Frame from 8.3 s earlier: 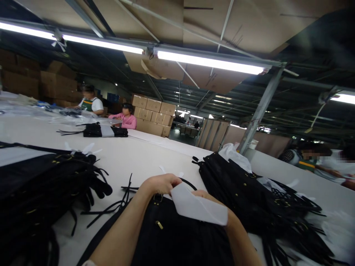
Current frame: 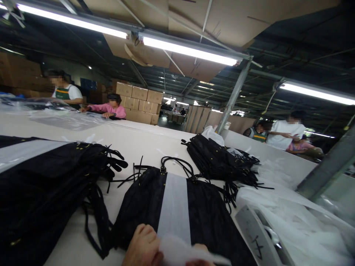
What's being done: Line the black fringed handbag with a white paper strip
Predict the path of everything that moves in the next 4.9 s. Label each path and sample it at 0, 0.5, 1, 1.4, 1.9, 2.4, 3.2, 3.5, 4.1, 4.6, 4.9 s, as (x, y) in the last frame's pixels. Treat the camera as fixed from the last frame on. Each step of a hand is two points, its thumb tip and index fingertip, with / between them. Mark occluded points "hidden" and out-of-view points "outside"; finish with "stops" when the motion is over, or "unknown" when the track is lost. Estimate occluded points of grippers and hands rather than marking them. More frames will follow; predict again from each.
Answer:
white paper strip: (174, 218) (175, 213) (175, 210) (176, 203) (176, 197) (177, 203) (175, 211) (176, 207) (175, 199) stops
piece of clear tape: hidden hidden hidden hidden hidden hidden outside (199, 225) (184, 202) (188, 194) (184, 196)
left hand: (156, 249)/(157, 256) (156, 239)/(164, 230) (158, 232)/(165, 231) (171, 227)/(178, 214) (169, 225)/(177, 214) (172, 222)/(177, 210) (179, 221)/(182, 209) (181, 226)/(182, 210) (184, 224)/(185, 209) (185, 226)/(185, 209) (182, 223)/(182, 210)

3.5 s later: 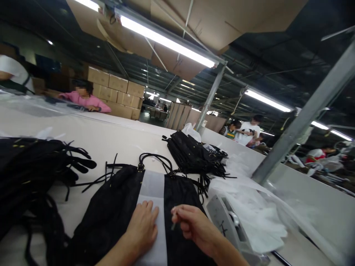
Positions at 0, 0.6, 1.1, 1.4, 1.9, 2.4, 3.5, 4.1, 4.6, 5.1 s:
white paper strip: (153, 207) (152, 199) (152, 198) (152, 199) (152, 198) (151, 198) (152, 207) (153, 212) (152, 203) (153, 199)
piece of clear tape: (174, 224) (161, 200) (165, 192) (161, 194) (160, 198) (159, 200) hidden hidden hidden hidden
piece of clear tape: hidden hidden hidden hidden hidden hidden hidden outside (188, 222) (143, 193)
left hand: (156, 226)/(158, 208) (159, 223)/(161, 207) (160, 225)/(161, 207) (157, 223)/(158, 209) (159, 222)/(162, 207) (159, 223)/(161, 207) (152, 220)/(154, 206) (154, 220)/(154, 214) (155, 226)/(154, 211) (156, 227)/(153, 212)
right hand: (178, 210)/(175, 214) (161, 193)/(161, 197) (164, 187)/(166, 191) (160, 192)/(163, 196) (160, 195)/(160, 198) (160, 198)/(162, 191) (254, 226)/(256, 239) outside (192, 220)/(189, 223) (143, 191)/(143, 194)

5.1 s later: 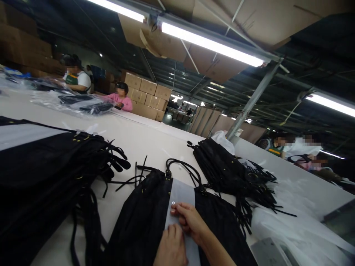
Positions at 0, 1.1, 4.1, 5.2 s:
white paper strip: (181, 214) (179, 215) (186, 209) (186, 209)
left hand: (185, 252)/(181, 231) (185, 256)/(182, 234) outside unknown
right hand: (174, 205)/(173, 207) (175, 200)/(177, 201) unknown

